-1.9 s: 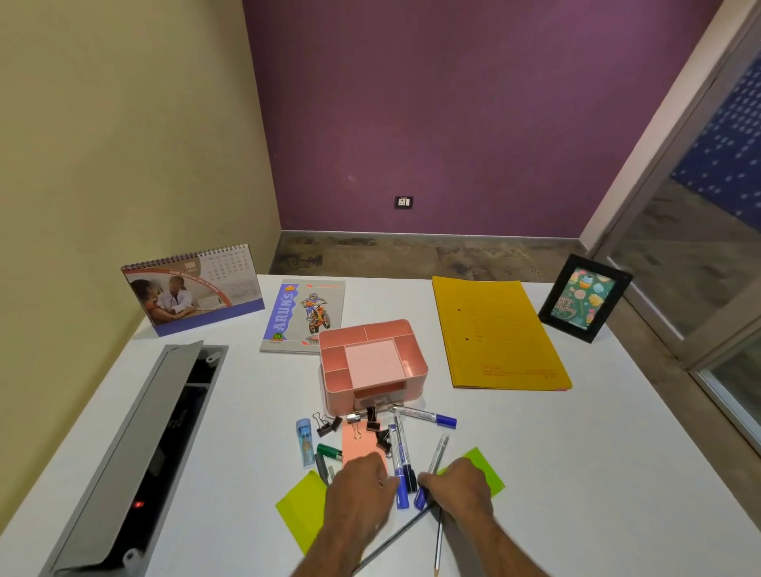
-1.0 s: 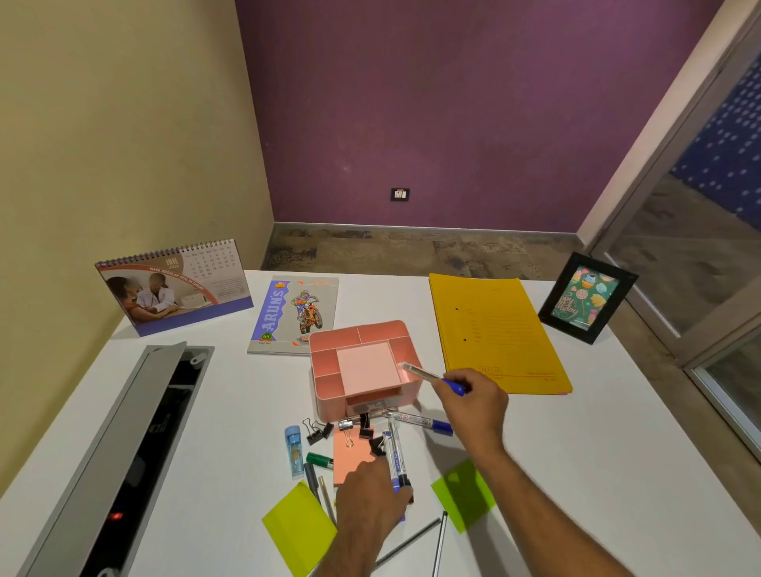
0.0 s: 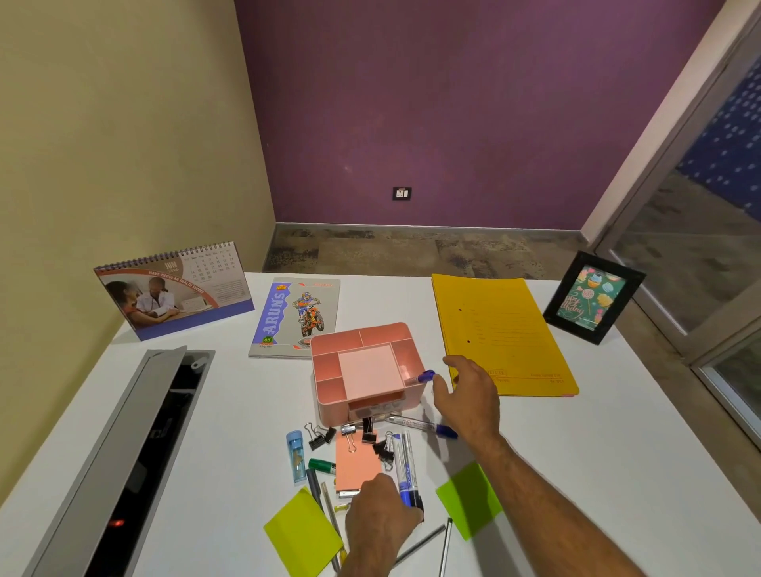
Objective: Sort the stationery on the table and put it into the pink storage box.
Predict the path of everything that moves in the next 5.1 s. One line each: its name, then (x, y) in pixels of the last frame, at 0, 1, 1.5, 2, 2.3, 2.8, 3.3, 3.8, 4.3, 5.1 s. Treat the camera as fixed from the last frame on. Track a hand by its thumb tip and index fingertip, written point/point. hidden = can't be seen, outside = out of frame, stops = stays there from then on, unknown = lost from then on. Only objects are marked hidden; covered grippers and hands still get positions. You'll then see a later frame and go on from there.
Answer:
blue-capped marker: (401, 470) (425, 403) (427, 359) (414, 378) stops
black-capped marker: (411, 469) (411, 469) (411, 469) (424, 476) (422, 469) (419, 424) (417, 355) (416, 359) (420, 365) (419, 373)
left hand: (424, 511)/(390, 494) (430, 416)/(414, 412) (422, 525)/(406, 504) (419, 510)/(405, 495) (421, 481)/(407, 483) (426, 427)/(413, 430) (378, 485)/(356, 466) (374, 484)/(350, 472) (375, 484)/(351, 472) (378, 475)/(360, 455)
right hand: (437, 375)/(445, 357) (423, 412)/(419, 397) (418, 363)/(422, 359) (421, 386)/(423, 365) (441, 408)/(430, 386) (422, 432)/(411, 424) (421, 360)/(423, 344) (427, 362)/(429, 355) (417, 359)/(418, 351) (449, 445)/(450, 439)

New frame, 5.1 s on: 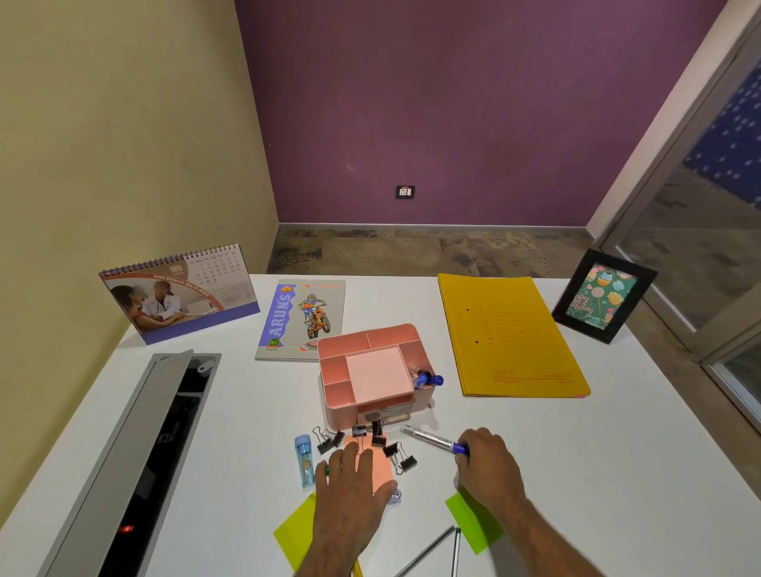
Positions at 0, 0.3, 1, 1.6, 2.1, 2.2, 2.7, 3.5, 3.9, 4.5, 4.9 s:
blue-capped marker: (435, 440) (458, 428) (437, 397) (403, 338) (413, 368) (416, 374) stops
green-capped marker: (331, 471) (331, 471) (331, 471) hidden hidden hidden (326, 469) (394, 379) (428, 349) (414, 365) (417, 363)
left hand: (388, 480)/(370, 460) (416, 457)/(414, 429) (437, 414)/(441, 381) (407, 338)/(403, 321) (408, 362)/(410, 350) (405, 365)/(408, 350) (330, 378)/(324, 368) (285, 463)/(274, 446) (289, 459)/(272, 435) (290, 461)/(274, 434) (287, 461)/(269, 426)
right hand: (459, 448)/(460, 442) (449, 430)/(451, 423) (436, 405)/(436, 393) (453, 472)/(461, 467) (377, 490)/(374, 482) (360, 491)/(357, 486) (346, 477)/(347, 462) (394, 383)/(403, 360) (430, 348)/(434, 329) (428, 356)/(421, 357) (452, 388)/(434, 367)

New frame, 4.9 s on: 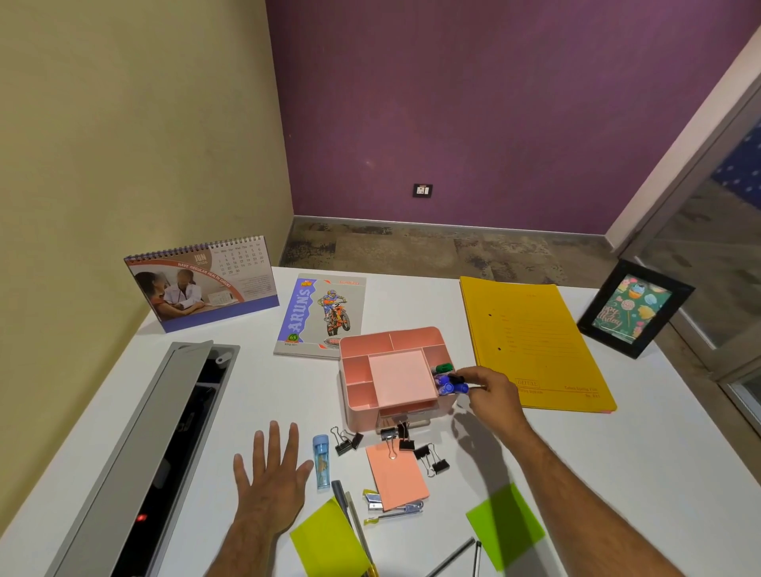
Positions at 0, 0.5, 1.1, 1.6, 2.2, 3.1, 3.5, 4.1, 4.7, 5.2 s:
black binder clip: (357, 440) (357, 440) (357, 440) (357, 440) (352, 443) (345, 448) (348, 446) (391, 427) (421, 427) (418, 428)
black binder clip: (407, 445) (407, 445) (407, 445) (407, 445) (415, 453) (428, 465) (418, 431) hidden hidden hidden
left hand: (305, 460)/(287, 423) (309, 467)/(296, 442) (309, 461)/(294, 437) (294, 447)/(290, 434) (353, 487)/(353, 460) (344, 497)/(349, 493) (360, 483)/(366, 473) (391, 441)/(395, 421) (349, 457)/(338, 449) (343, 458)/(339, 439)
right hand: (477, 396)/(459, 374) (430, 437)/(432, 431) (419, 427)/(416, 418) (424, 490)/(427, 481) (388, 485)/(396, 442) (431, 472)/(430, 465) (415, 425)/(410, 421) (393, 430)/(396, 422) (430, 417)/(424, 411) (426, 417)/(421, 413)

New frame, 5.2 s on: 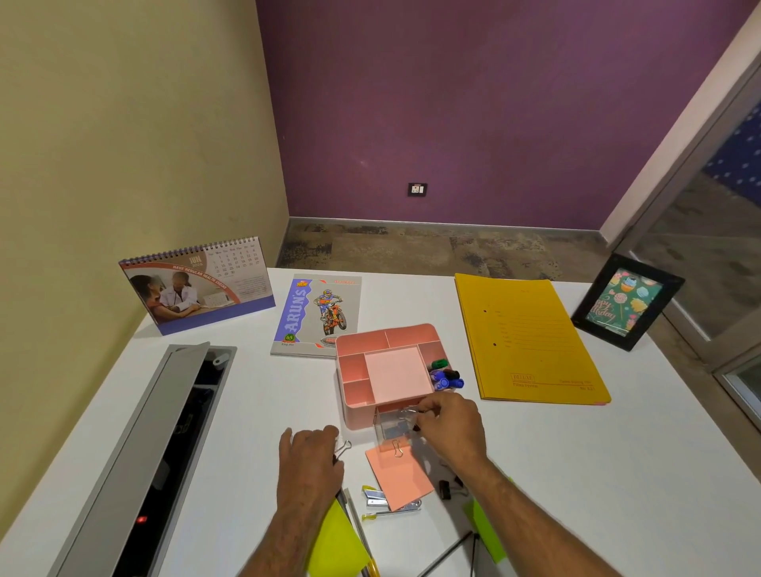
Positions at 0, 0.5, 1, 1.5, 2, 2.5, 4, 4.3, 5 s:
black binder clip: (339, 453) (371, 453) (387, 442) (421, 417) (424, 419) (424, 419) hidden hidden hidden
black binder clip: (445, 489) (445, 489) (445, 489) (445, 489) (445, 489) (445, 489) (448, 480) (454, 433) (422, 414)
black binder clip: (459, 483) (459, 483) (459, 483) (459, 483) (460, 476) (462, 470) (410, 413) hidden hidden
left hand: (341, 455)/(337, 436) (381, 463)/(373, 446) (394, 459)/(388, 444) (369, 439)/(372, 419) (360, 431)/(367, 412) (370, 406)/(369, 396) (390, 429)/(394, 426) (405, 401)/(410, 392) (411, 394)/(416, 379)
right hand: (422, 412)/(417, 409) (402, 431)/(405, 417) (392, 444)/(393, 431) (431, 416)/(420, 411) (437, 426)/(424, 414) (449, 475)/(464, 482) (441, 489)/(440, 477) (442, 433)/(450, 432) (431, 420)/(427, 420)

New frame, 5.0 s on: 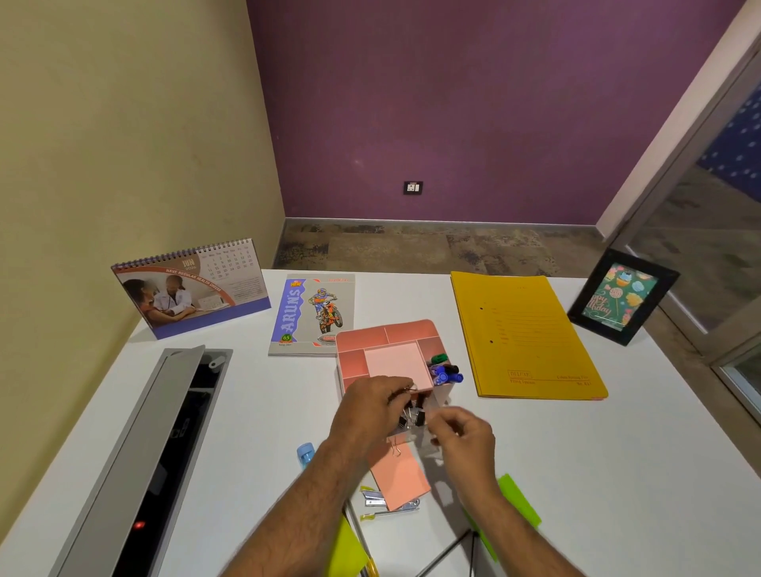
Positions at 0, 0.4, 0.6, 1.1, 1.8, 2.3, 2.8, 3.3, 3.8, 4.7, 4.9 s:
black binder clip: hidden hidden hidden hidden (440, 455) (424, 406) hidden hidden hidden hidden hidden
black binder clip: hidden hidden hidden hidden hidden (459, 469) (451, 471) (459, 463) (430, 412) hidden hidden
left hand: (407, 394)/(412, 378) (399, 405)/(403, 395) (399, 392)/(402, 382) (395, 399)/(402, 394) (406, 408)/(411, 396) (419, 409)/(423, 389) (407, 415)/(395, 407) (410, 405)/(404, 402) (422, 403)/(424, 399) (401, 405)/(399, 407) (390, 416)/(381, 401)
right hand: (428, 419)/(424, 419) (383, 490)/(388, 442) (370, 490)/(377, 443) (405, 472)/(414, 436) (444, 464)/(437, 452) (453, 426)/(455, 419) (459, 487)/(452, 471) (458, 467)/(463, 467) (435, 421)/(435, 408) (396, 480)/(425, 462) (401, 487)/(421, 473)

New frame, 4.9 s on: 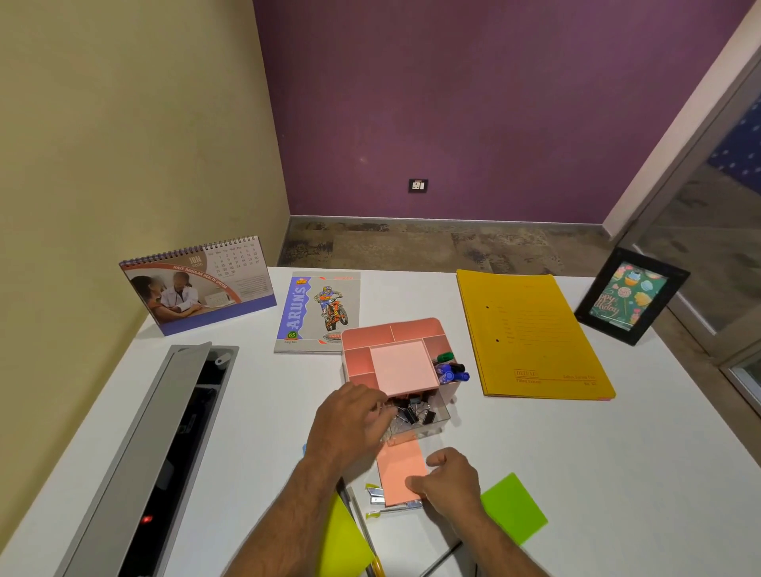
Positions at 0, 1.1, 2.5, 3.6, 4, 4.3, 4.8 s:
clear plastic drawer: (419, 414) (411, 411) (404, 404) stops
salmon pink sticky note pad: (402, 469) (412, 449) (408, 334) (421, 338) (421, 338) (421, 338) hidden
yellow sticky note pad: (345, 541) (345, 541) (345, 541) (322, 544) (324, 572) (340, 506) (416, 352)
left hand: (396, 414)/(387, 399) (330, 435)/(296, 402) (287, 465)/(281, 431) (335, 561)/(313, 517) (329, 549)/(307, 526) (341, 489)/(312, 476) (335, 423)/(324, 429)
right hand: (407, 485)/(426, 471) (430, 458)/(426, 443) (423, 332)/(408, 315) (412, 417)/(401, 402) (403, 473)/(401, 453) (379, 491)/(388, 457) (441, 350)/(434, 341)

